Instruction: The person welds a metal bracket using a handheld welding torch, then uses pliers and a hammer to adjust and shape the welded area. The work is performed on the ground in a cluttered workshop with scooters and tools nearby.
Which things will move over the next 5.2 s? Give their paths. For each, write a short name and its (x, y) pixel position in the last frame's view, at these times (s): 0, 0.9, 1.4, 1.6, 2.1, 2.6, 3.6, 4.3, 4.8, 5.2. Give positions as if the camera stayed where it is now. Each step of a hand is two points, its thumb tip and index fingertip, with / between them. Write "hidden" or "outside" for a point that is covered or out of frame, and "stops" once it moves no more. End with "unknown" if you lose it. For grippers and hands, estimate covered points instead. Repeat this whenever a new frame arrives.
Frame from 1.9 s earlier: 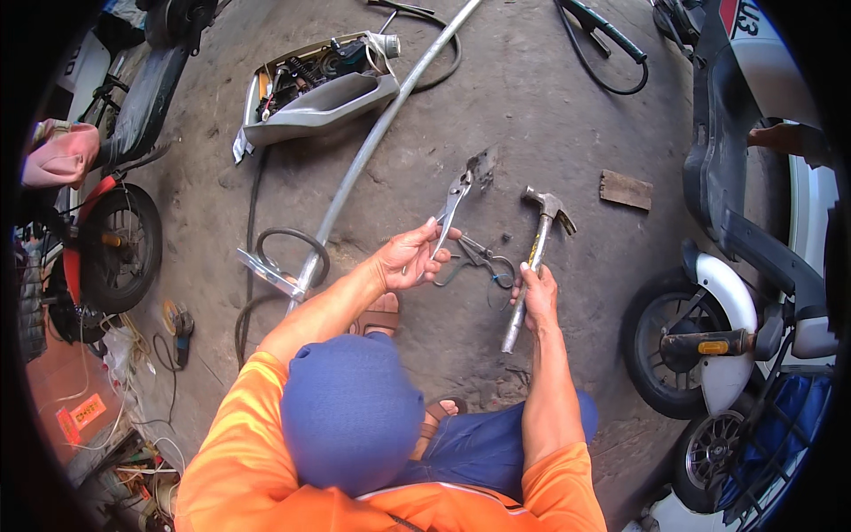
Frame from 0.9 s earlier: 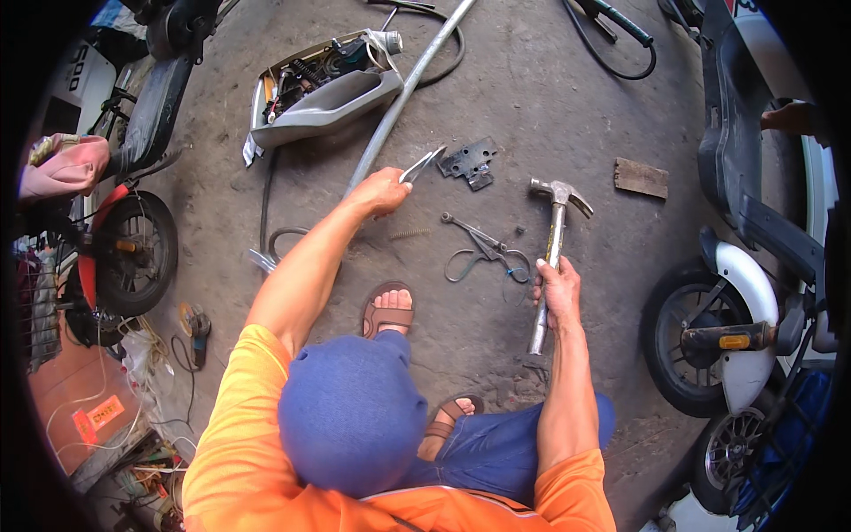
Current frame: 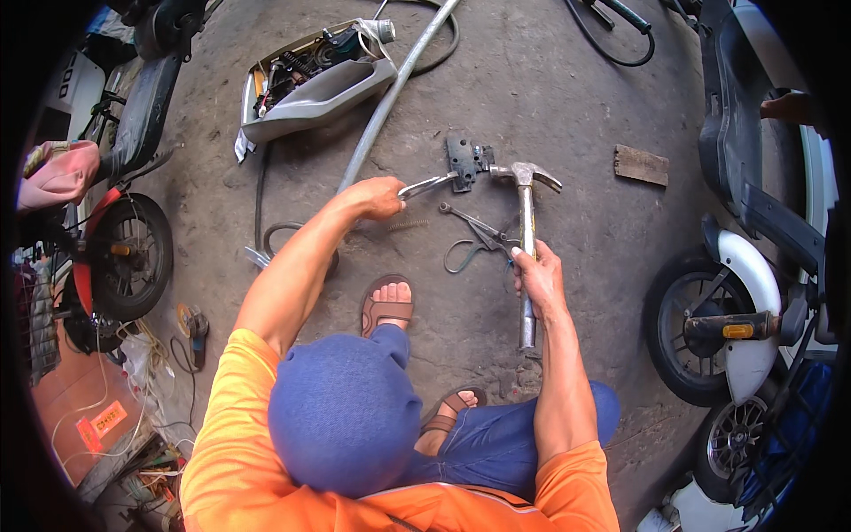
claw hammer: (528, 226) (515, 208) (520, 204) (517, 202) (519, 205) (523, 193) (518, 180) (531, 174) (516, 189) (523, 215)
silver pliers: (424, 186) (438, 200) (443, 198) (440, 200) (444, 199) stops
left hand: (404, 206)/(403, 199) (421, 221)/(412, 223) (422, 221)/(416, 220) (420, 223)/(415, 223) (419, 224)/(417, 223) (419, 225)/(418, 223) (424, 225)/(419, 224) (424, 225)/(419, 224) (421, 225)/(418, 223) (417, 225)/(417, 224)
right hand: (515, 250)/(516, 249) (518, 248)/(532, 212) (512, 245)/(531, 212) (515, 243)/(533, 208) (516, 249)/(533, 214) (529, 240)/(540, 200) (515, 223)/(530, 188) (520, 211)/(541, 181) (511, 225)/(527, 196) (515, 252)/(535, 221)

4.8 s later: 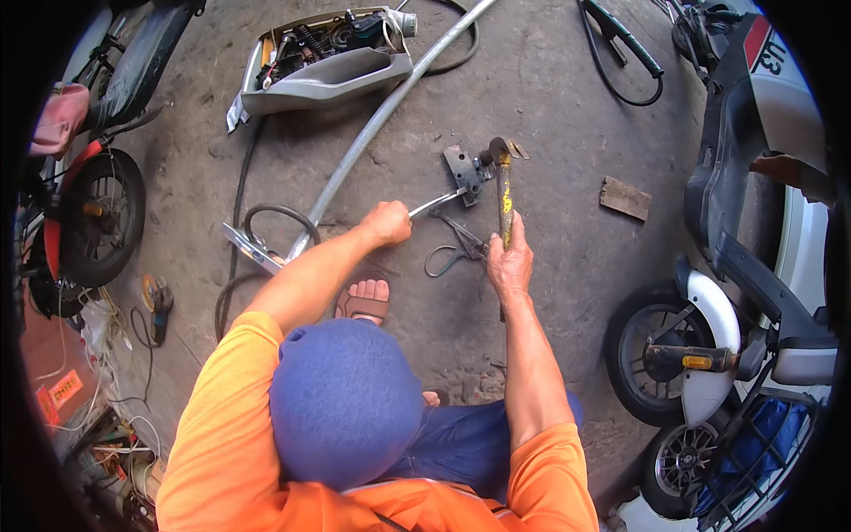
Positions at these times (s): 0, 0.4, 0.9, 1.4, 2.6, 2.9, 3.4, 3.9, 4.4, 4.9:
claw hammer: (505, 203) (508, 229) (517, 218) (508, 216) (516, 251) (522, 243) (516, 228) (512, 227) (493, 212) (496, 221)
silver pliers: (433, 203) (435, 204) (434, 201) (432, 205) (420, 182) (424, 180) stops
left hand: (405, 223)/(401, 221) (401, 224)/(401, 222) (402, 223)/(400, 220) (401, 224)/(399, 221) (414, 205)/(411, 205) (414, 202)/(409, 202) (421, 190)/(417, 185) (415, 194)/(405, 193) stops
right hand: (495, 237)/(514, 212) (494, 263)/(518, 236) (498, 253)/(527, 228) (504, 254)/(521, 223) (502, 267)/(503, 271) (503, 267)/(515, 254) (507, 262)/(526, 239) (501, 262)/(525, 238) (488, 252)/(508, 221) (487, 255)/(507, 232)

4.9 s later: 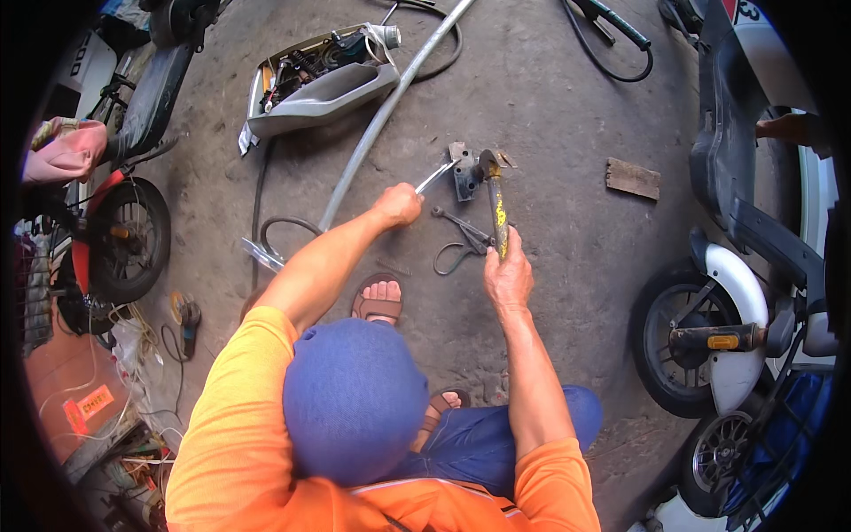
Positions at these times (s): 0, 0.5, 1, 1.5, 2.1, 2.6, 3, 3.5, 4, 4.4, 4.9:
claw hammer: (499, 214) (518, 217) (537, 243) (539, 249) (538, 247) (542, 233) (443, 222) (375, 202) (413, 209) (418, 241) (398, 267)
silver pliers: (432, 178) (431, 180) (431, 177) (444, 181) (412, 201) (399, 233) (347, 241) (323, 244) (342, 261) (343, 276) (346, 275)
metal bracket with holes: (464, 170) (471, 174) (478, 160) (491, 164) (440, 177) (425, 209) (361, 220) (336, 230) (345, 249) stops
left hand: (421, 199)/(411, 202) (418, 202)/(405, 202) (419, 201)/(410, 197) (437, 209)/(421, 211) (418, 223)/(408, 234) (398, 258)/(389, 258) (349, 265)/(342, 265) (328, 265)/(321, 270) (346, 282)/(341, 281) (347, 301)/(348, 286) (349, 295)/(352, 282)
right hand: (493, 248)/(511, 224) (503, 248)/(522, 231) (517, 257)/(516, 265) (512, 274)/(514, 280) (508, 267)/(511, 274) (534, 274)/(545, 279) (455, 266)/(470, 264) (382, 234)/(399, 229) (419, 252)/(436, 253) (424, 285)/(440, 284) (426, 305)/(433, 293)

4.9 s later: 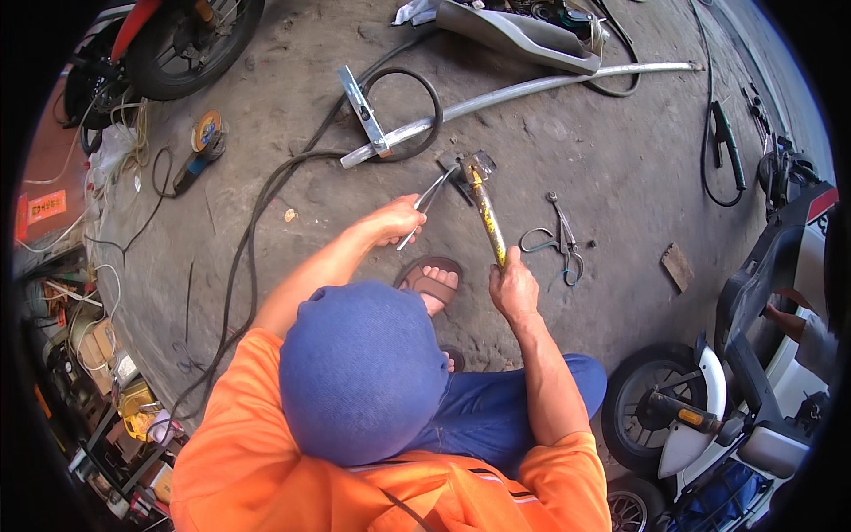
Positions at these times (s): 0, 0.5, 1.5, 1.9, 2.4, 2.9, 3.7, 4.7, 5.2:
claw hammer: (489, 221) (497, 220) (512, 214) (488, 216) (492, 220) (519, 230) (501, 238) (493, 221) (520, 219)
silver pliers: (427, 198) (423, 208) (439, 189) (431, 187) (432, 195) (413, 210) (422, 203) (433, 193) (410, 194)
left hand: (422, 218)/(424, 207) (413, 235)/(418, 211) (416, 217)/(416, 217) (414, 214)/(413, 215) (415, 224)/(415, 231) (409, 232)/(412, 239) (410, 229)/(410, 224) (415, 216)/(411, 216) (406, 215)/(403, 219)
right hand: (496, 268)/(509, 262) (494, 264)/(510, 258) (500, 252)/(516, 256) (492, 248)/(508, 261) (495, 248)/(511, 265) (514, 249)/(501, 274) (500, 256)/(483, 277) (489, 250)/(498, 268) (518, 242)/(515, 268)

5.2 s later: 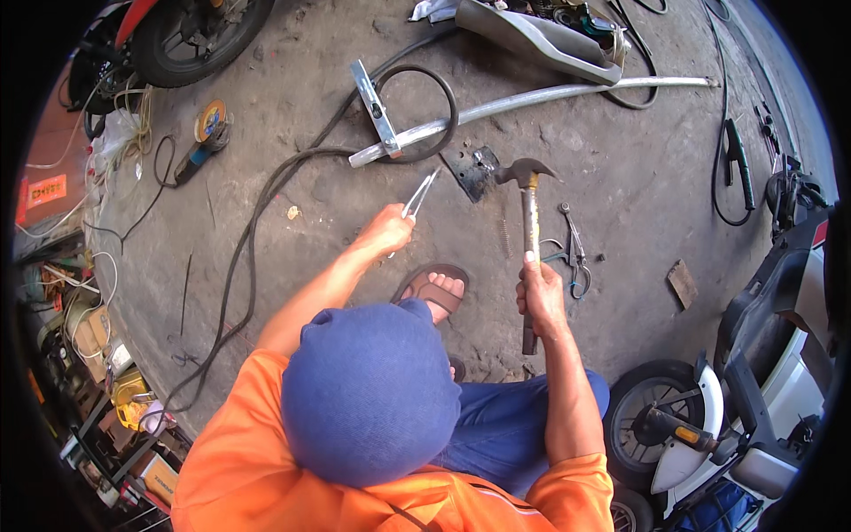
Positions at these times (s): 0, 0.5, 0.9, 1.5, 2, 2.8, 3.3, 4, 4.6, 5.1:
claw hammer: (531, 229) (541, 208) (548, 240) (547, 252) (555, 254) (526, 234) (508, 240) (509, 238) (509, 237) (523, 236)
silver pliers: (418, 197) (436, 183) (445, 201) (452, 188) (467, 208) (434, 193) (442, 194) (422, 197) (446, 197) (432, 184)
metal bracket with holes: (472, 172) (472, 172) (481, 174) (483, 167) (491, 167) (467, 170) stops
left hand: (412, 218)/(409, 222) (420, 206)/(418, 203) (428, 226)/(427, 215) (435, 207)/(424, 202) (460, 229)/(466, 233) (415, 218)/(404, 208) (418, 226)/(415, 212) (424, 226)/(426, 213) (442, 234)/(428, 211) (424, 209)/(420, 191)
right hand: (528, 253)/(523, 279) (532, 225)/(529, 250) (540, 255)/(537, 279) (538, 265)/(534, 289) (542, 270)/(538, 292) (518, 273)/(533, 281) (503, 269)/(518, 280) (505, 265)/(518, 279) (501, 264)/(507, 282) (513, 262)/(521, 281)

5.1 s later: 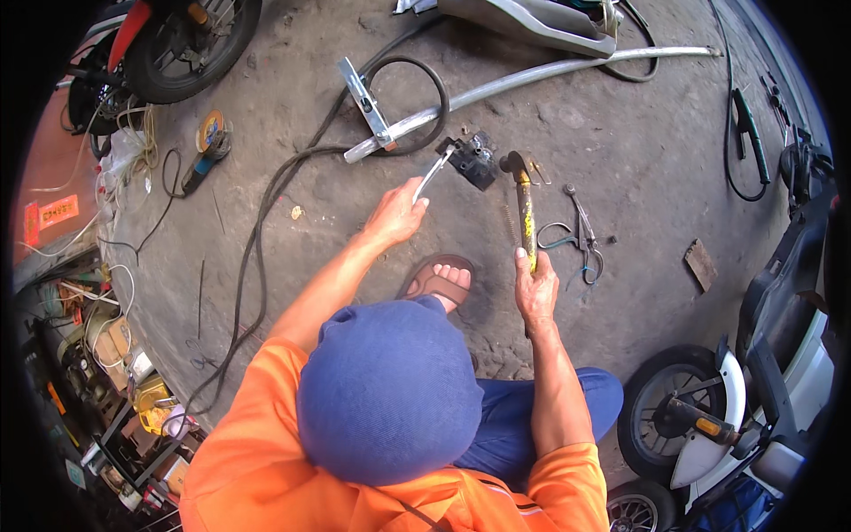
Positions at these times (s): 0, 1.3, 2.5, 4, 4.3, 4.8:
claw hammer: (527, 221) (518, 219) (598, 257) stops
silver pliers: (431, 174) (446, 166) (467, 212) (500, 200) (477, 197) (431, 198)
left hand: (424, 200)/(420, 182) (425, 188)/(419, 185) (457, 226)/(470, 224) (493, 200)/(511, 207) (482, 211)/(486, 215) (432, 215)/(418, 207)
right hand: (519, 249)/(529, 269) (513, 250)/(529, 263) (571, 282)/(582, 277) (581, 261)/(580, 257) (543, 293)/(540, 290) (461, 282)/(462, 280)

